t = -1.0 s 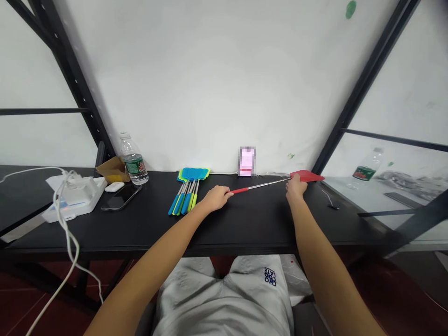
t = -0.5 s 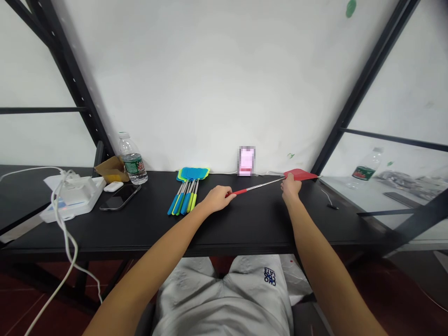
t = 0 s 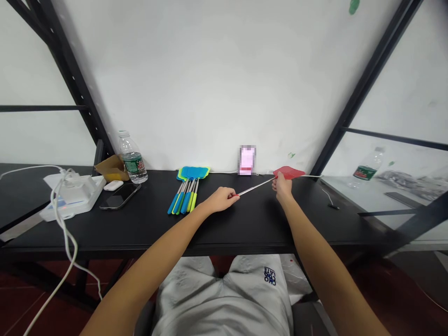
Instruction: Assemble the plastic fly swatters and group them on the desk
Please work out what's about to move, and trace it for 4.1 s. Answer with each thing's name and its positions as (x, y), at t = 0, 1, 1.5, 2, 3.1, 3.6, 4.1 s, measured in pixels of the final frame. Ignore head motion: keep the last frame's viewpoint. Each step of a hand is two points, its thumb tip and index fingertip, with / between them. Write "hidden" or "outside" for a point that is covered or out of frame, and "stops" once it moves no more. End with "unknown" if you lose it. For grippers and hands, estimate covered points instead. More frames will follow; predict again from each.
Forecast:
red fly swatter: (265, 183) (241, 186) (227, 177) hidden (192, 182) (194, 185) (196, 186)
left hand: (240, 197)/(235, 202) (240, 192)/(237, 198) (231, 181)/(228, 187) unknown

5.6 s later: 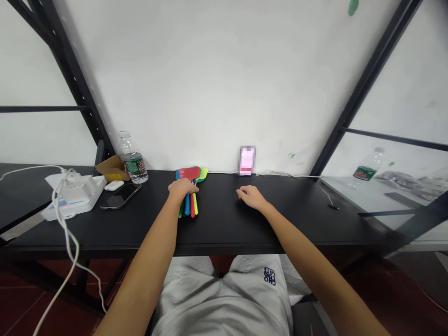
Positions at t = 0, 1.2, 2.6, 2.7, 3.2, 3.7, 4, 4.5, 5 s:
red fly swatter: (190, 186) (186, 184) (178, 179) (177, 179) (174, 173) (180, 172) (172, 178) (168, 183) (167, 185)
bunch of blue and green fly swatters: (190, 190) (188, 189) (179, 188) (179, 188) (176, 184) (177, 178) (169, 184) (166, 188) (166, 189)

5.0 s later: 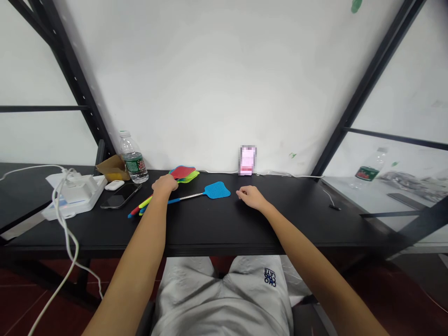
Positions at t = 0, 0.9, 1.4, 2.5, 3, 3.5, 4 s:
red fly swatter: (167, 185) (153, 189) stops
blue fly swatter: (199, 194) (199, 194) (199, 194) (212, 199) (220, 194) (226, 190) (232, 187)
left hand: (180, 188)/(172, 182) (190, 185)/(185, 177) (197, 185)/(193, 182) (218, 199)/(210, 201) (225, 192)/(217, 195) (212, 183)/(204, 192) (225, 195)/(217, 199)
right hand: (238, 192)/(241, 199) (238, 192)/(241, 200) (238, 192)/(241, 199) (238, 191)/(241, 195) (240, 185)/(243, 190) (250, 176)/(250, 184) (260, 171)/(259, 178)

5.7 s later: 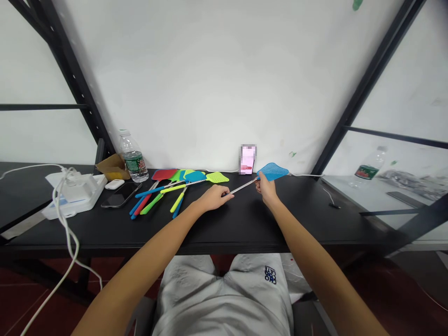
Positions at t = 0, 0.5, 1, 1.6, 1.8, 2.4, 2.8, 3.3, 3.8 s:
left hand: (235, 196)/(227, 200) (232, 196)/(226, 200) (231, 197)/(225, 201) (227, 195)/(222, 198) (228, 194)/(223, 198) (226, 194)/(223, 196) stops
right hand: (258, 172)/(259, 178) (264, 170)/(260, 178) (261, 172)/(256, 182) (255, 175)/(254, 181) (252, 177)/(250, 180) stops

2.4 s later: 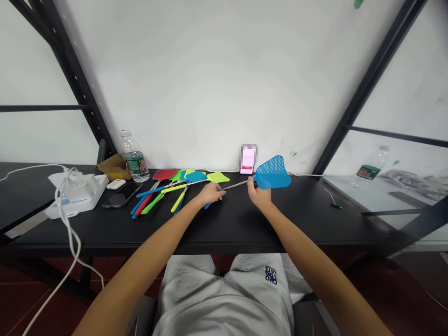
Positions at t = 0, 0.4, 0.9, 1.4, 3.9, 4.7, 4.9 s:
blue fly swatter: (251, 180) (250, 180) (251, 180) (251, 180) hidden (286, 171) (276, 168)

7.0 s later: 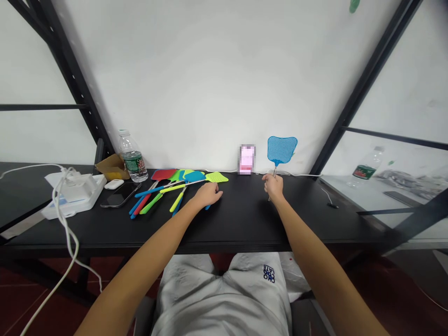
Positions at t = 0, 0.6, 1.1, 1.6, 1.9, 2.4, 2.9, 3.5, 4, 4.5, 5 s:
blue fly swatter: (278, 165) (287, 164) (277, 166) (278, 168) (279, 167) (275, 171) (266, 176) (264, 181) (252, 185) (249, 183) (240, 187)
left hand: (221, 193)/(218, 193) (221, 193)/(218, 193) (222, 193)/(218, 193) (222, 193)/(218, 194) (222, 193)/(218, 193) (226, 188)/(222, 190) (237, 200)/(233, 199) (230, 192)/(228, 194) (239, 196)/(233, 198) (235, 201)/(232, 203) (233, 195)/(229, 201)

